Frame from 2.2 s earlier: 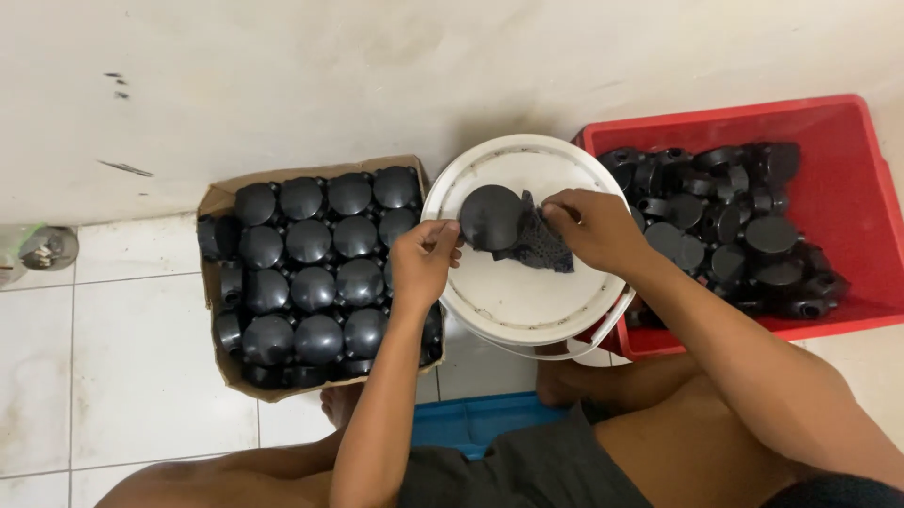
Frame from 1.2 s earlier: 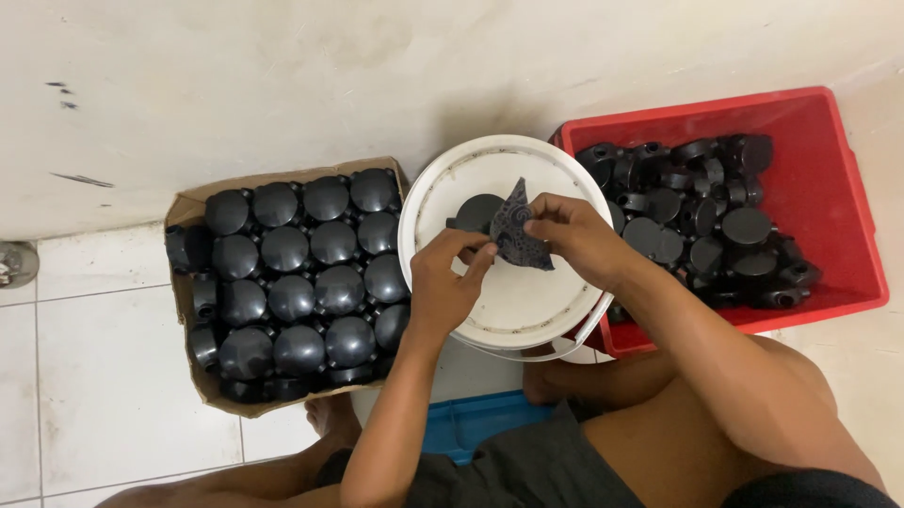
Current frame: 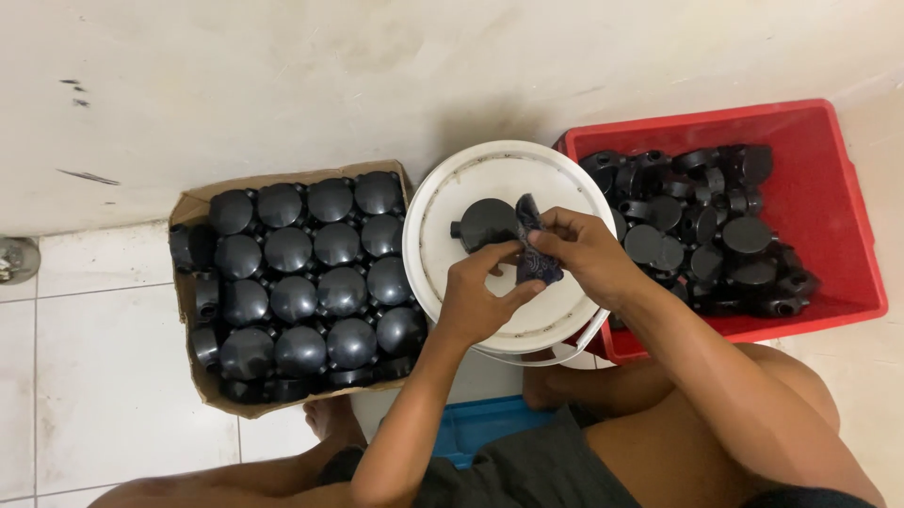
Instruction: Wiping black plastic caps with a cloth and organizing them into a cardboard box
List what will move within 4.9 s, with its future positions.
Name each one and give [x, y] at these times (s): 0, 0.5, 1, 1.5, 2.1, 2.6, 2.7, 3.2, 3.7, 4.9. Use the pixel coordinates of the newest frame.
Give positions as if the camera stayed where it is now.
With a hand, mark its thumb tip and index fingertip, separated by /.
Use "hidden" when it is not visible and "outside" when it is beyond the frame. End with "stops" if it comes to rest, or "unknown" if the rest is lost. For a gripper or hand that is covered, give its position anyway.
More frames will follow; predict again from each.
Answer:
dark blue patterned cloth: [533, 246] [515, 243] [520, 263] [510, 268] [536, 269] [582, 183] [531, 200] [498, 202] [491, 212] [522, 215]
left hand: [544, 282]/[525, 244] [463, 233]/[481, 241] [498, 253]/[496, 232] [517, 264]/[507, 249] [508, 273]/[511, 270] [500, 277]/[466, 193] [497, 268]/[461, 191] [488, 265]/[453, 189] [493, 268]/[453, 192] [478, 271]/[427, 187]
right hand: [526, 236]/[524, 237] [548, 217]/[550, 225] [528, 240]/[517, 240] [528, 255]/[513, 247] [556, 233]/[544, 238] [594, 209]/[595, 193] [551, 249]/[527, 214] [489, 257]/[487, 204] [481, 252]/[482, 202] [515, 211]/[506, 193]

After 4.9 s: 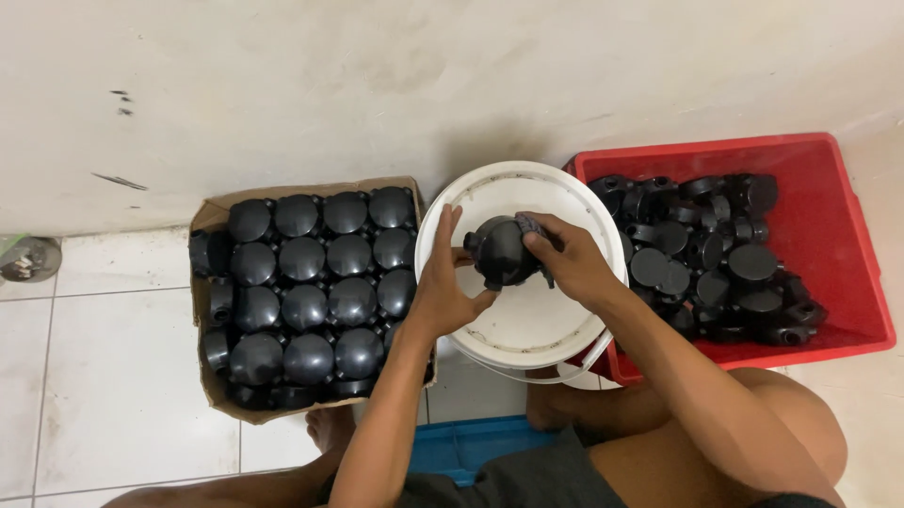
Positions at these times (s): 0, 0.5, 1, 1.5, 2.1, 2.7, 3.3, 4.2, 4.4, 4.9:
dark blue patterned cloth: [534, 234] [507, 236] [502, 236] [531, 230] [532, 232] [533, 252] [518, 232] [535, 247] [542, 256] [551, 235]
round black plastic cap: [503, 250] [498, 253] [493, 255] [500, 249] [491, 252] [499, 267] [484, 255] [481, 252] [485, 258] [499, 245]
left hand: [490, 288]/[443, 205] [503, 278]/[494, 234] [496, 278]/[487, 240] [496, 277]/[490, 245] [501, 283]/[491, 235] [502, 292]/[507, 255] [505, 272]/[485, 250] [492, 262]/[473, 242] [501, 277]/[481, 253] [498, 261]/[484, 239]
right hand: [527, 231]/[519, 213] [504, 260]/[507, 217] [515, 249]/[504, 219] [545, 245]/[530, 234] [533, 253]/[528, 238] [523, 265]/[532, 276] [495, 283]/[512, 229] [530, 261]/[525, 265] [525, 264]/[534, 278] [543, 250]/[544, 235]

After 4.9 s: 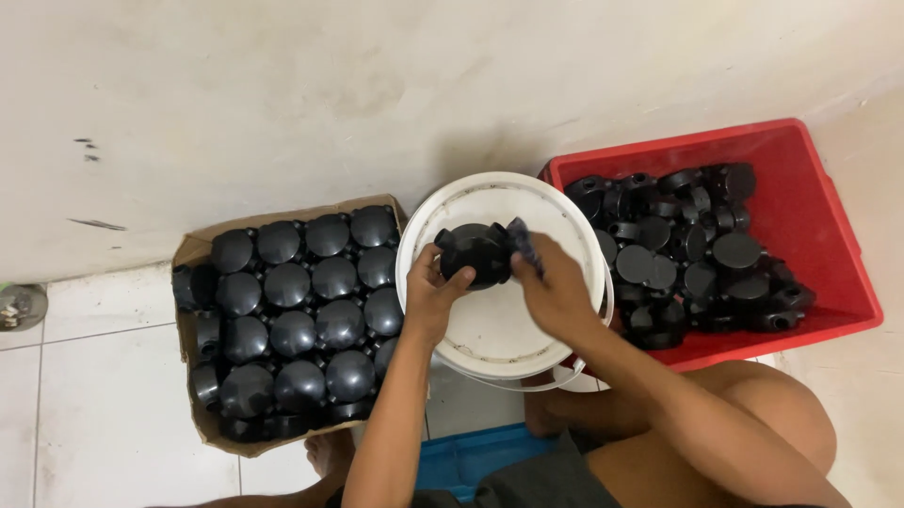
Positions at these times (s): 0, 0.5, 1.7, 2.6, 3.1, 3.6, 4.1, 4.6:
dark blue patterned cloth: [523, 241] [497, 261] [525, 249] [513, 275] [487, 256] [486, 254] [483, 251] [537, 241]
round black plastic cap: [473, 255] [467, 257] [483, 235] [478, 253] [477, 281] stops
left hand: [474, 271]/[459, 250] [476, 269]/[456, 251] [465, 258]/[467, 234] [481, 277]/[451, 222] [503, 314]/[479, 244] [490, 313]/[471, 246] [486, 312]/[474, 251] [471, 316]/[447, 249]
right hand: [516, 257]/[517, 242] [472, 287]/[487, 245] [500, 264]/[512, 276] [510, 284]/[508, 292] [491, 302]/[484, 261] [480, 312]/[477, 252] [481, 323]/[473, 260] [524, 257]/[534, 244]

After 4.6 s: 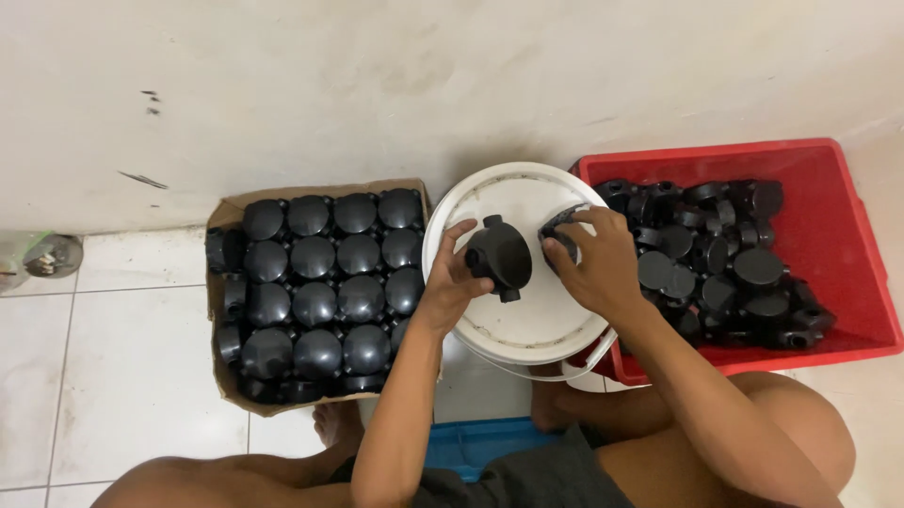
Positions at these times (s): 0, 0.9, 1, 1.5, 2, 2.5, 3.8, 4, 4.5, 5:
round black plastic cap: [499, 258] [307, 276] [306, 285] [302, 296] [304, 303] hidden hidden hidden hidden hidden
round black plastic cap: [678, 281] [678, 281] [678, 281] [678, 281] [678, 281] [678, 281] [678, 281] [678, 274] [663, 288] [717, 261]
left hand: [494, 290]/[475, 227] [288, 276]/[277, 262] [290, 283]/[278, 272] [282, 295]/[273, 285] [291, 304]/[287, 292] [283, 288]/[279, 280] [682, 295]/[665, 264] [661, 290]/[651, 252] [647, 322]/[643, 295] [719, 277]/[687, 249]
right hand: [548, 240]/[559, 229] [324, 285]/[337, 259] [320, 285]/[329, 269] [321, 301]/[328, 287] [320, 307]/[315, 288] [318, 264]/[313, 256] [696, 284]/[699, 279] [688, 283]/[696, 270] [678, 285]/[687, 279] [736, 266]/[741, 257]

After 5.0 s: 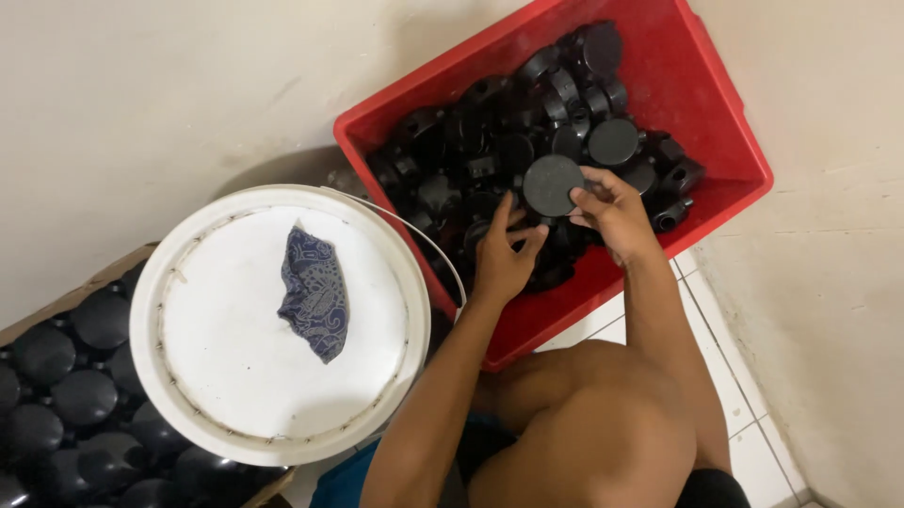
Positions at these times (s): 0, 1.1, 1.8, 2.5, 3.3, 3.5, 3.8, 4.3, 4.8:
dark blue patterned cloth: [315, 294] [315, 294] [253, 355] [232, 357] [251, 316] [272, 344] [255, 329] [288, 308] [273, 308]
round black plastic cap: [552, 186] [202, 376] [215, 377] [203, 396] [217, 393] [219, 386] [239, 380] [250, 357] [202, 374]
left hand: [545, 229]/[507, 195] [221, 414]/[149, 366] [245, 393]/[143, 346] [241, 407]/[128, 357] [253, 415]/[146, 354] [257, 411]/[149, 349] [262, 405]/[192, 355] [264, 398]/[195, 345] [254, 400]/[155, 345]
right hand: [571, 191]/[577, 170] [289, 306]/[288, 252] [253, 421]/[216, 417] [242, 481]/[196, 416] [231, 385]/[228, 314] [264, 417]/[245, 351] [248, 356]/[248, 310] [287, 333]/[304, 331] [300, 307]/[280, 324]

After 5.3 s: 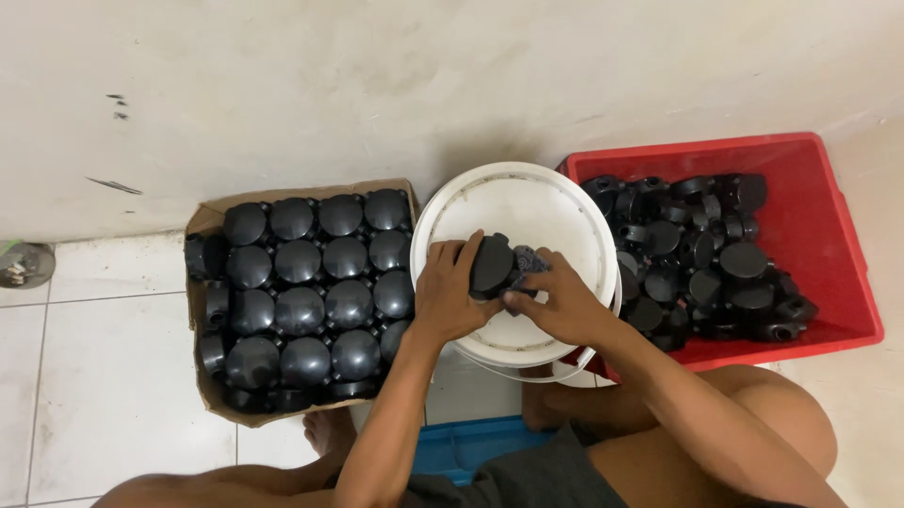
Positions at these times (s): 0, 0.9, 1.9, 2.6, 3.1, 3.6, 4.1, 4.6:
dark blue patterned cloth: [527, 267] [533, 239] [527, 238] [525, 259] [537, 241] [516, 228] [530, 237] [550, 239]
left hand: [501, 301]/[480, 232] [489, 273]/[480, 242] [492, 274]/[476, 247] [488, 274]/[489, 249] [503, 274]/[495, 244] [493, 274]/[481, 242] [487, 273]/[467, 238] [518, 305]/[459, 211]
right hand: [507, 295]/[511, 307] [529, 255]/[521, 252] [534, 259]/[521, 251] [510, 285]/[511, 283] [527, 257]/[528, 270] [492, 273]/[511, 234] [538, 255]/[530, 257] [523, 253]/[525, 257]

